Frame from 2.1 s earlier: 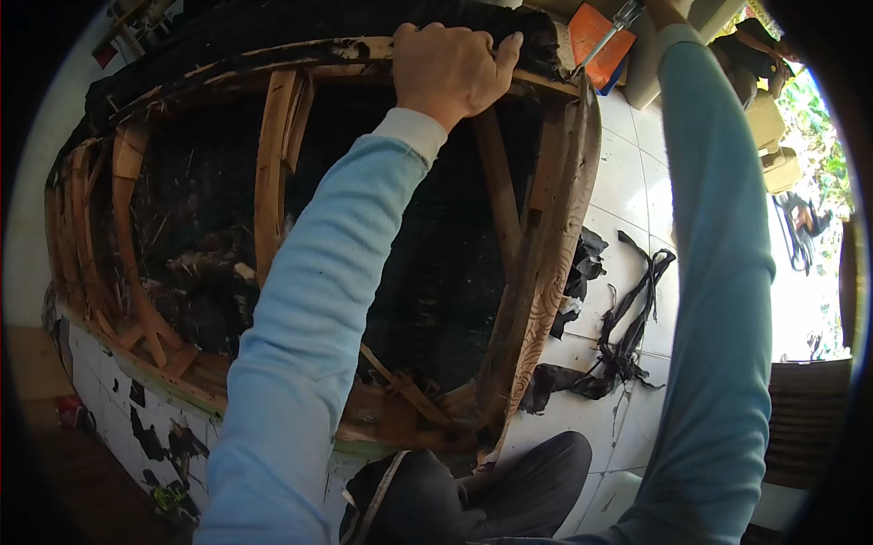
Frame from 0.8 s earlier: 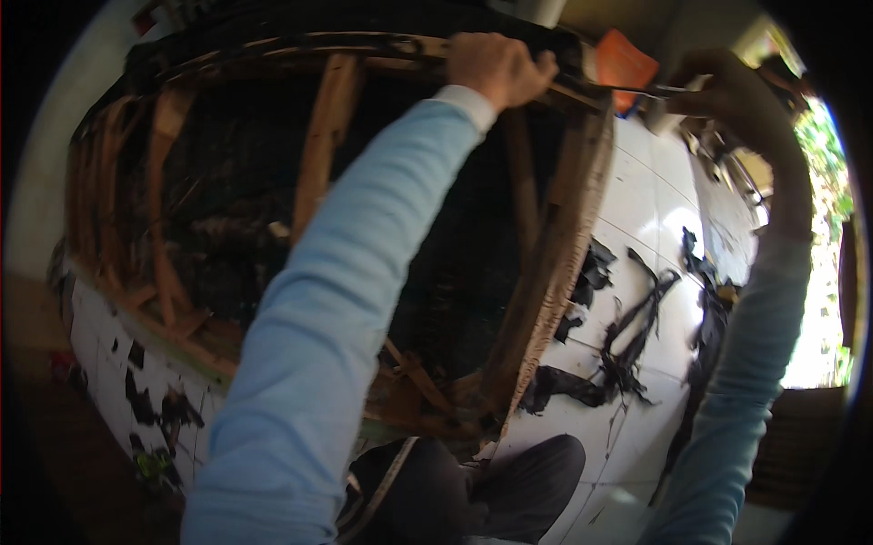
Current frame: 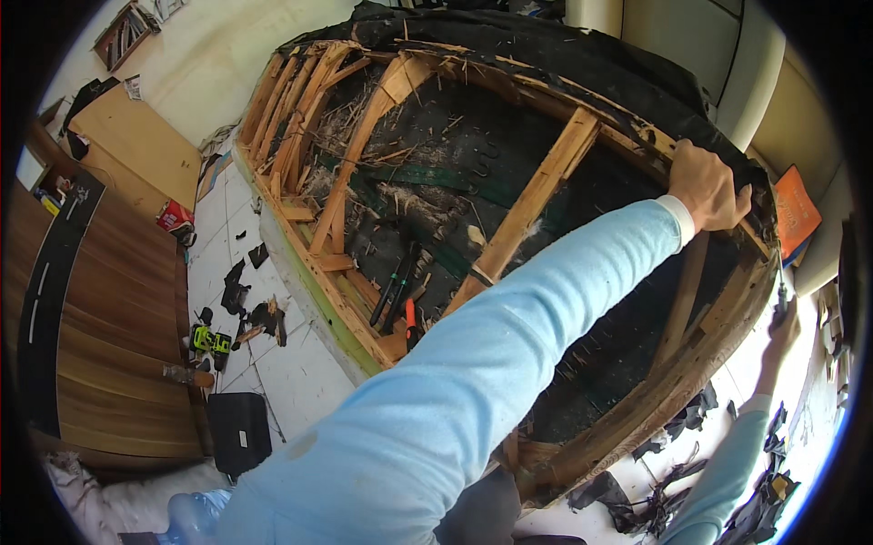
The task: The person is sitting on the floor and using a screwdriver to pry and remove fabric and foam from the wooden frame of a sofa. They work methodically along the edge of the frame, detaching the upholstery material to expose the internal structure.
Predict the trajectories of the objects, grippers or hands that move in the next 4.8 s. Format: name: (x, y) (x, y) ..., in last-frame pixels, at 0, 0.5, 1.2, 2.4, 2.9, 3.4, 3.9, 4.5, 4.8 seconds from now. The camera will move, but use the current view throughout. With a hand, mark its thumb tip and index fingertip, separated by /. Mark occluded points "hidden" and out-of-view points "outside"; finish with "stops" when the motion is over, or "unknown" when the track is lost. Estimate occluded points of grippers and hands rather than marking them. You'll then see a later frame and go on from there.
screwdriver with dark handle: (782, 296) (799, 307) (807, 249) (780, 239) (783, 169) (782, 252) (761, 341) hidden hidden
wooden sofa frame with torn upholstery: (477, 211) (478, 201) (478, 198) (516, 217) (521, 206) (528, 207) (521, 211) (540, 201) (529, 201)
left hand: (741, 194)/(708, 195) (745, 193)/(711, 176) (751, 195)/(714, 182) (733, 176)/(703, 181) (727, 176)/(697, 184) (733, 178)/(704, 185) (728, 175)/(701, 181) (733, 181)/(704, 189) (724, 173)/(695, 181)
right hand: (796, 298)/(780, 307) (807, 323)/(808, 319) (810, 220)/(834, 252) (783, 237)/(794, 243) (793, 88)/(800, 113) (806, 163)/(822, 166) (772, 246)/(773, 252) (740, 281)/(739, 275) (776, 247)/(791, 239)

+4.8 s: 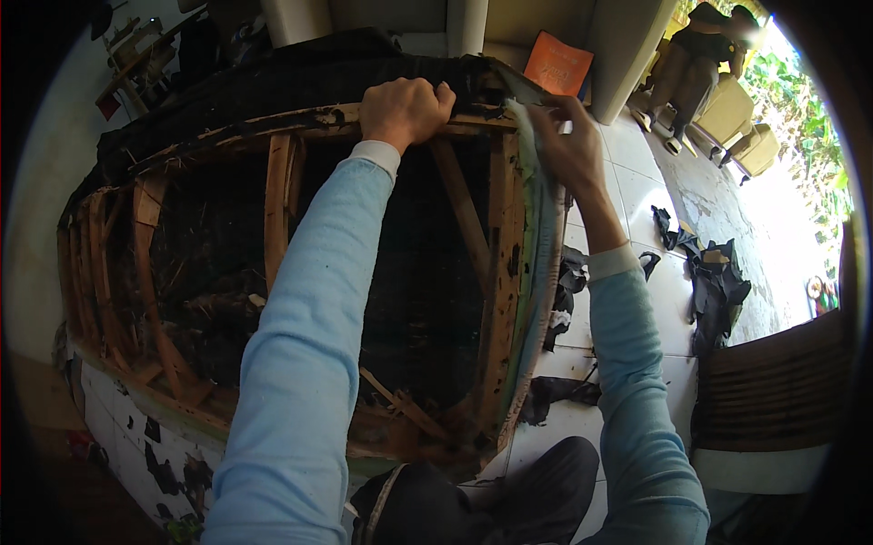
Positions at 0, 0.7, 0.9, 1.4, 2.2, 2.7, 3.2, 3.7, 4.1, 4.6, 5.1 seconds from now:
screwdriver with dark handle: hidden (559, 182) (554, 197) (559, 213) hidden hidden (605, 282) (595, 372) (586, 283) (540, 120) (538, 154)
wooden sofa frame with torn upholstery: (286, 238) (288, 240) (283, 242) (288, 236) (283, 238) (286, 239) (290, 242) (286, 237) (293, 185) (300, 144) (311, 156)
left hand: (444, 88)/(422, 114) (445, 89)/(424, 114) (441, 88)/(420, 114) (442, 87)/(421, 115) (440, 88)/(420, 113) (445, 86)/(425, 113) (447, 86)/(427, 111) (450, 81)/(430, 107) (470, 106)/(451, 134) (448, 128)/(438, 134) (444, 138)/(431, 141)
right hand: (533, 111)/(549, 94) (532, 115)/(529, 115) (537, 138)/(536, 132) (543, 146)/(532, 146) (553, 132)/(555, 104) (539, 134)/(535, 120) (629, 216)/(630, 220) (604, 349)/(614, 348) (609, 384)/(611, 386) (524, 122)/(549, 142) (529, 162)/(538, 172)

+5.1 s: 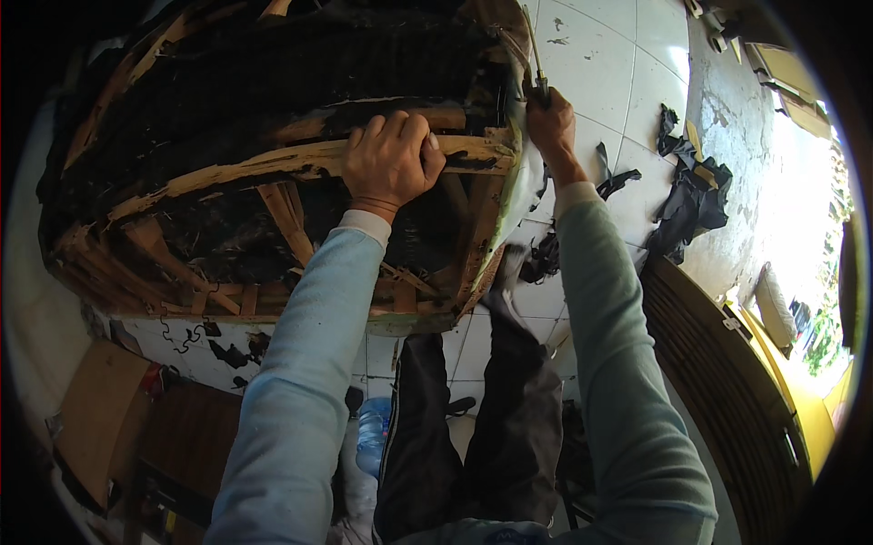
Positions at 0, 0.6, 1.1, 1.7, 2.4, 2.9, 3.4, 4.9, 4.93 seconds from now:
screwdriver with dark handle: (540, 82) (543, 86) (564, 96) (570, 162) (600, 192) (589, 167) (592, 170) (599, 179) (598, 178)
wooden sofa frame with torn upholstery: (286, 143) (295, 150) (322, 146) (338, 158) (352, 163) (358, 165) (353, 156) (331, 163) (323, 164)
left hand: (429, 136)/(415, 141) (502, 171)/(474, 142) (511, 178)/(503, 164) (579, 206)/(540, 170) (512, 175)/(494, 149) (530, 175)/(512, 174) (508, 156)/(499, 162) (423, 148)/(428, 162) (419, 146)/(426, 163)
right hand: (526, 94)/(534, 98) (525, 105)/(532, 110) (580, 126)/(576, 95) (595, 174)/(576, 153) (636, 202)/(619, 182) (618, 177)/(602, 161) (616, 179)/(600, 161) (616, 201)/(608, 181) (616, 201)/(608, 180)

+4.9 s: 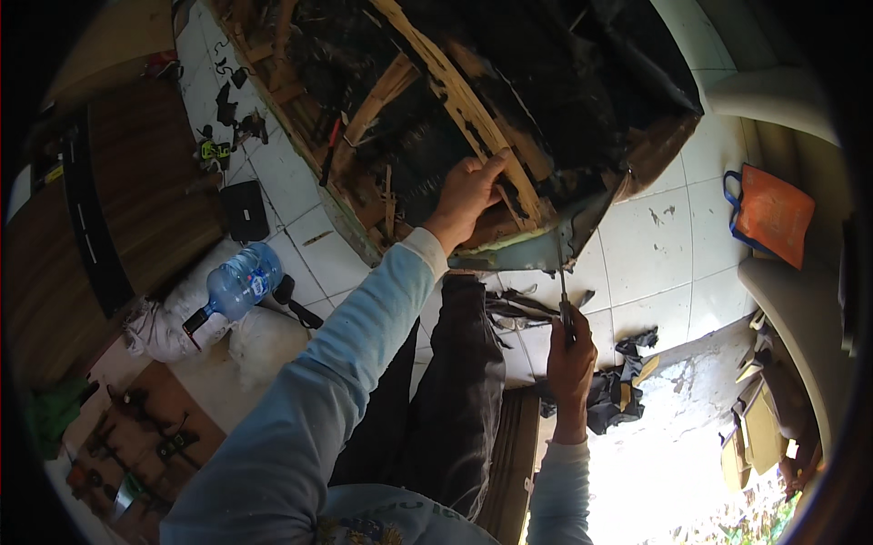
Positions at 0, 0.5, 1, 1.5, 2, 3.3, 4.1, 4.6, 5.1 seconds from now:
screwdriver with dark handle: (565, 298) (568, 303) (763, 110) (639, 82) (646, 86) (679, 97) (668, 113) (658, 107) (656, 108)
wooden sofa frame with torn upholstery: (450, 89) (442, 71) (446, 63) (435, 60) (429, 48) (407, 63) (397, 18) (391, 11) (394, 9)
left hand: (507, 153)/(495, 165) (438, 68)/(434, 72) (442, 64)/(437, 74) (413, 36)/(415, 58) (414, 42)/(406, 62) (436, 90)/(416, 76) (435, 97)/(421, 87) stops
right hand: (557, 321)/(568, 307) (563, 321)/(576, 305) (715, 111)/(724, 107) (626, 99)/(640, 105) (630, 100)/(646, 112) (659, 108)/(678, 124) (647, 121)/(672, 126) (640, 120)/(655, 128) (638, 123)/(653, 130)

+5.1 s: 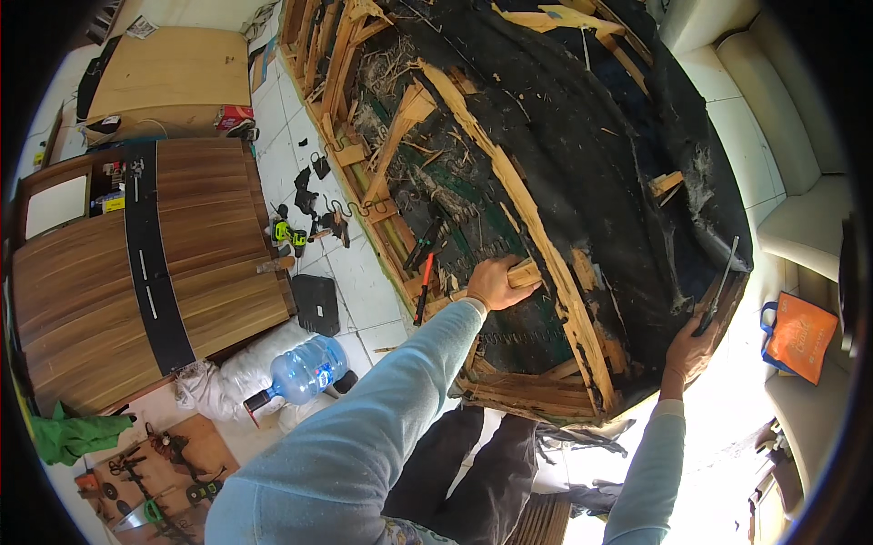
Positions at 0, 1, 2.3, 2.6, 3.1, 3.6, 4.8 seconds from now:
screwdriver with dark handle: (716, 298) (713, 295) (702, 278) (700, 270) (571, 384) (467, 443) hidden
wooden sofa frame with torn upholstery: (511, 177) (506, 158) (513, 157) (523, 150) stops
left hand: (536, 284)/(523, 266) (539, 282)/(524, 265) (532, 360)/(493, 337) (552, 487)/(530, 476) (555, 475)/(575, 470) (483, 446)/(485, 448) outside
right hand: (699, 315)/(710, 316) (698, 312)/(707, 312) (688, 299)/(695, 304) (686, 291)/(693, 294) (554, 519)/(556, 508) unknown

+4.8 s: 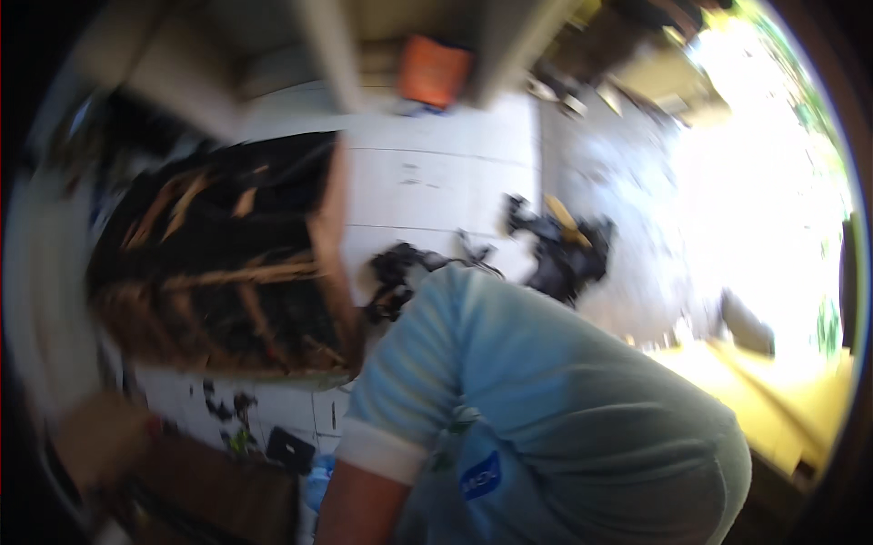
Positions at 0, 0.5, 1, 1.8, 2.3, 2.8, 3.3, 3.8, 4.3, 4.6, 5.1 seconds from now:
screwdriver with dark handle: hidden hidden hidden (362, 366) (393, 284) (347, 215) (278, 196) (274, 189) stops
wooden sofa frame with torn upholstery: (232, 266) (232, 266) (232, 266) (232, 266) (232, 266) (232, 266) (257, 265) (244, 268) (252, 266) (259, 265) (260, 264)
left hand: (503, 256)/(508, 269) (436, 311)/(434, 326) (387, 321)/(384, 336) (375, 354)/(389, 351) (376, 328)/(399, 300) (365, 342)/(364, 351) (310, 281)/(304, 282) (281, 269)/(284, 262) (290, 264)/(293, 262) (299, 254)/(292, 263) (300, 249)/(295, 259)
right hand: outside (281, 354)/(262, 335) (291, 291)/(280, 276) (369, 376)/(351, 360) (402, 297)/(404, 290) (364, 222)/(373, 214) (290, 211)/(295, 195) (287, 201)/(291, 184) (287, 201)/(293, 184) (287, 199)/(290, 179) (285, 197)/(287, 175)

